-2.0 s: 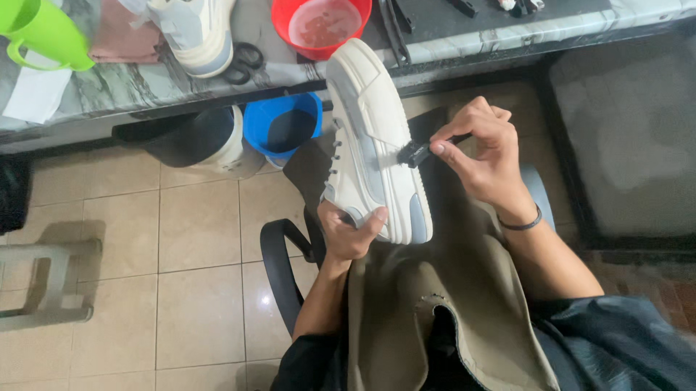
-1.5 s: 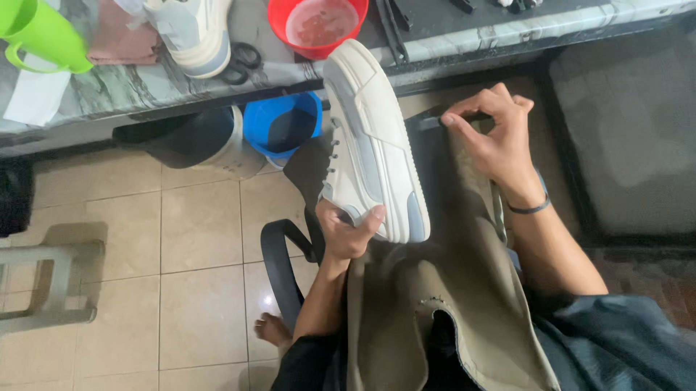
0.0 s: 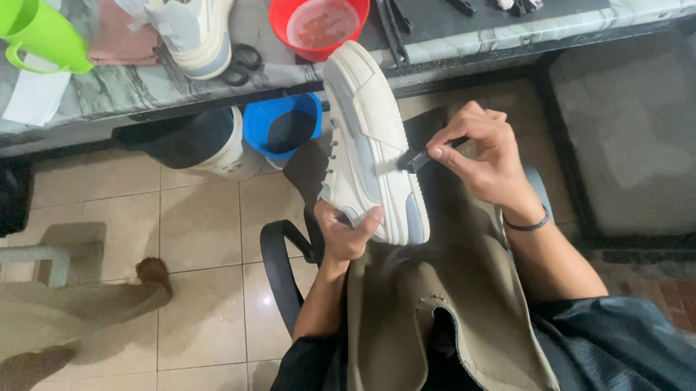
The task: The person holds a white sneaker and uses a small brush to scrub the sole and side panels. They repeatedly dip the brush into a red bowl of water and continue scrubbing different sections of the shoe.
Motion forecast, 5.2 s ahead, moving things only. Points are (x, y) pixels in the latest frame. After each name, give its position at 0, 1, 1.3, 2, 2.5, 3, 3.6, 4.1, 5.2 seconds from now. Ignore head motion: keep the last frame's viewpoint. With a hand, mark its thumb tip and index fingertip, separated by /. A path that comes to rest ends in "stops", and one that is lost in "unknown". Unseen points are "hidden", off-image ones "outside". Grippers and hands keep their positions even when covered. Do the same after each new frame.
white and grey sneaker: (372, 147) (382, 151) (382, 149) (391, 153) (381, 150) (380, 148) (374, 152) (379, 152) (391, 155)
small dark brush: (448, 146) (443, 128) (442, 116) (446, 106) (448, 97) (411, 44) outside (484, 99) (458, 133)
left hand: (384, 214)/(368, 186) (391, 214)/(381, 207) (390, 212)/(373, 224) (401, 218)/(391, 215) (392, 212)/(381, 214) (388, 203)/(382, 199) (385, 208)/(376, 196) (386, 213)/(375, 214) (394, 217)/(384, 212)
right hand: (425, 152)/(431, 154) (427, 144)/(438, 139) (416, 135)/(433, 139) (420, 139)/(433, 139) (420, 137)/(433, 133) unknown

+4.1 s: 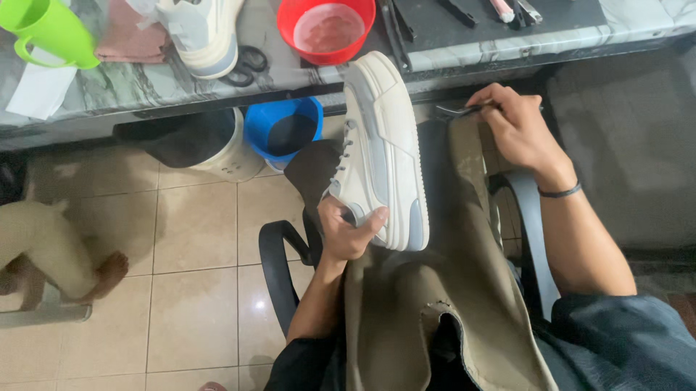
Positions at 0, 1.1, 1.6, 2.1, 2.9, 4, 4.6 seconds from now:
small dark brush: (484, 106) (459, 138) (496, 91) (495, 99) (471, 111) (480, 106) (450, 143)
left hand: (385, 214)/(374, 215) (393, 218)/(383, 213) (386, 216)/(381, 198) (373, 219)/(368, 197) (365, 214)/(363, 199) (364, 212)/(363, 184) (388, 214)/(382, 208)
right hand: (489, 111)/(470, 113) (443, 149)/(447, 144) (471, 103)/(480, 105) (469, 109)/(476, 113) (448, 119)/(455, 121) (453, 122)/(458, 121) (430, 153)/(437, 150)

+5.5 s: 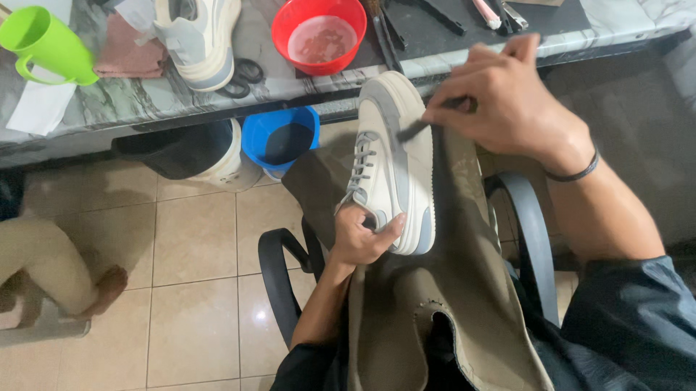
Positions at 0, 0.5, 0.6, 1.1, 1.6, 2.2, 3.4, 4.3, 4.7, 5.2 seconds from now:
white and grey sneaker: (394, 165) (392, 161) (389, 166) (384, 162) (376, 163) (372, 160) (377, 162) (379, 168) (380, 170) (364, 165)
small dark brush: (448, 106) (433, 106) (440, 91) (379, 7) (374, 6) (476, 130) (469, 137) (460, 139) (457, 146) (450, 155)
left hand: (404, 224)/(374, 236) (402, 219)/(372, 233) (400, 217)/(368, 234) (399, 212)/(362, 230) (390, 213)/(361, 229) (383, 213)/(363, 223) (377, 212)/(365, 199) (343, 211)/(347, 172) (341, 211)/(349, 166) (342, 211)/(335, 173)
right hand: (426, 125)/(438, 122) (415, 114)/(423, 111) (418, 104)/(428, 100) (394, 23)/(374, 13) (398, 15)/(366, 3) (466, 131)/(463, 131) (447, 143)/(456, 143) (447, 140)/(455, 142) (443, 150)/(452, 153) (433, 163)/(441, 163)

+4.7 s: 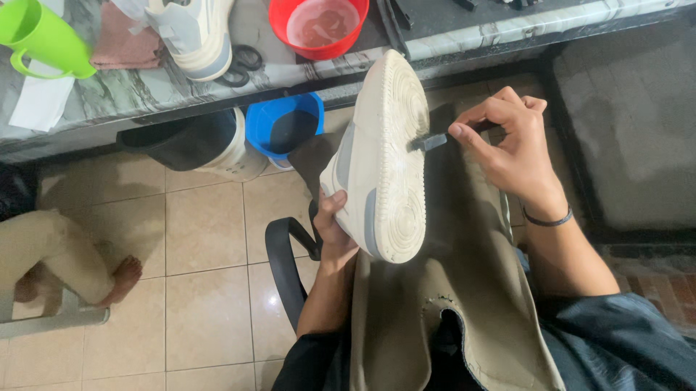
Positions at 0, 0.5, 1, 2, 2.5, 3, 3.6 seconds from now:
white and grey sneaker: (384, 157) (367, 152) (362, 150) (358, 145) (361, 150) stops
small dark brush: (465, 130) (458, 140) (442, 167) (455, 146) (445, 160) (460, 130) (461, 134)
left hand: (344, 202)/(352, 154) (345, 201)/(337, 161) (358, 201)/(341, 161) (366, 199)/(342, 161) (371, 202)/(348, 167) (372, 202)/(350, 166) (374, 204)/(353, 170)
right hand: (451, 135)/(460, 138) (440, 149)/(448, 149) (428, 169)/(435, 166) (438, 155)/(443, 153) (425, 163)/(432, 163) (442, 140)/(450, 139) (440, 140)/(445, 141)

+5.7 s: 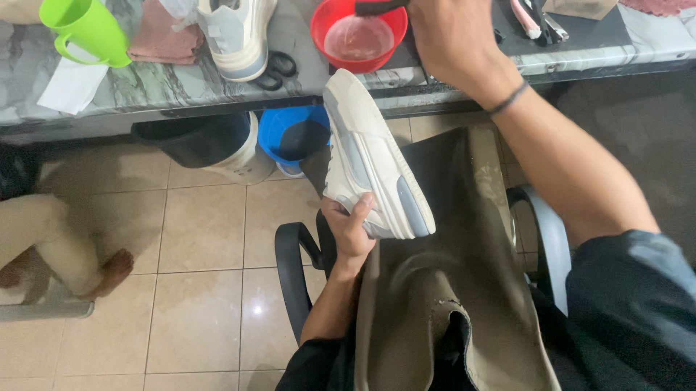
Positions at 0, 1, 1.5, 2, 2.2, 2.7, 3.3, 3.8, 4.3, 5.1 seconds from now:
white and grey sneaker: (370, 159) (396, 164) (401, 169) (401, 180) (400, 176) (397, 173) (395, 165) (376, 159) (386, 160) (403, 171)
small dark brush: hidden (458, 183) (458, 193) (444, 155) (445, 151) (439, 162) (456, 194) (481, 167) (462, 190) (461, 189)
left hand: (368, 203)/(358, 178) (365, 187)/(364, 157) (366, 190)/(374, 161) (375, 188)/(399, 172) (375, 188)/(398, 169) (374, 185)/(397, 169) (366, 182)/(375, 158) (342, 173)/(347, 152) (349, 185)/(364, 155) (362, 187)/(382, 162)

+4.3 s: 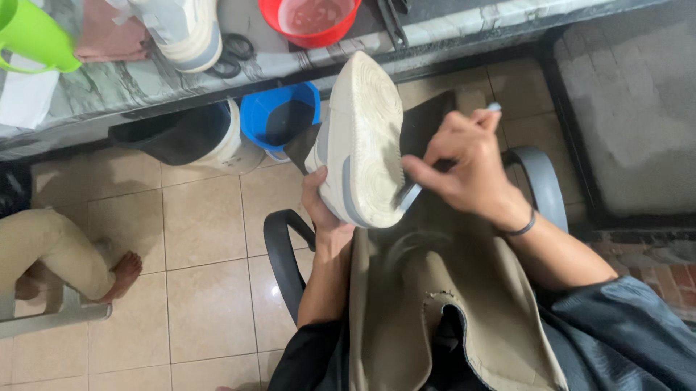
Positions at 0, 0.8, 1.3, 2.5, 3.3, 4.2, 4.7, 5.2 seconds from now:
white and grey sneaker: (360, 141) (380, 150) (381, 150) (387, 154) (390, 163) stops
small dark brush: (440, 165) (438, 165) (439, 159) (463, 120) (450, 144) (465, 121) (458, 156) (477, 95)
left hand: (323, 173)/(338, 138) (337, 173)/(358, 143) (344, 169)/(360, 142) (341, 186)/(374, 146) (345, 186)/(377, 151) (342, 199)/(372, 151) (349, 199)/(369, 151) (341, 198)/(374, 152)
right hand: (408, 165)/(435, 178) (400, 169)/(425, 180) (400, 158)/(427, 172) (426, 128)/(449, 144) (416, 137)/(442, 152) (455, 133)/(454, 126) (443, 165)/(445, 163) (458, 117)/(460, 115)

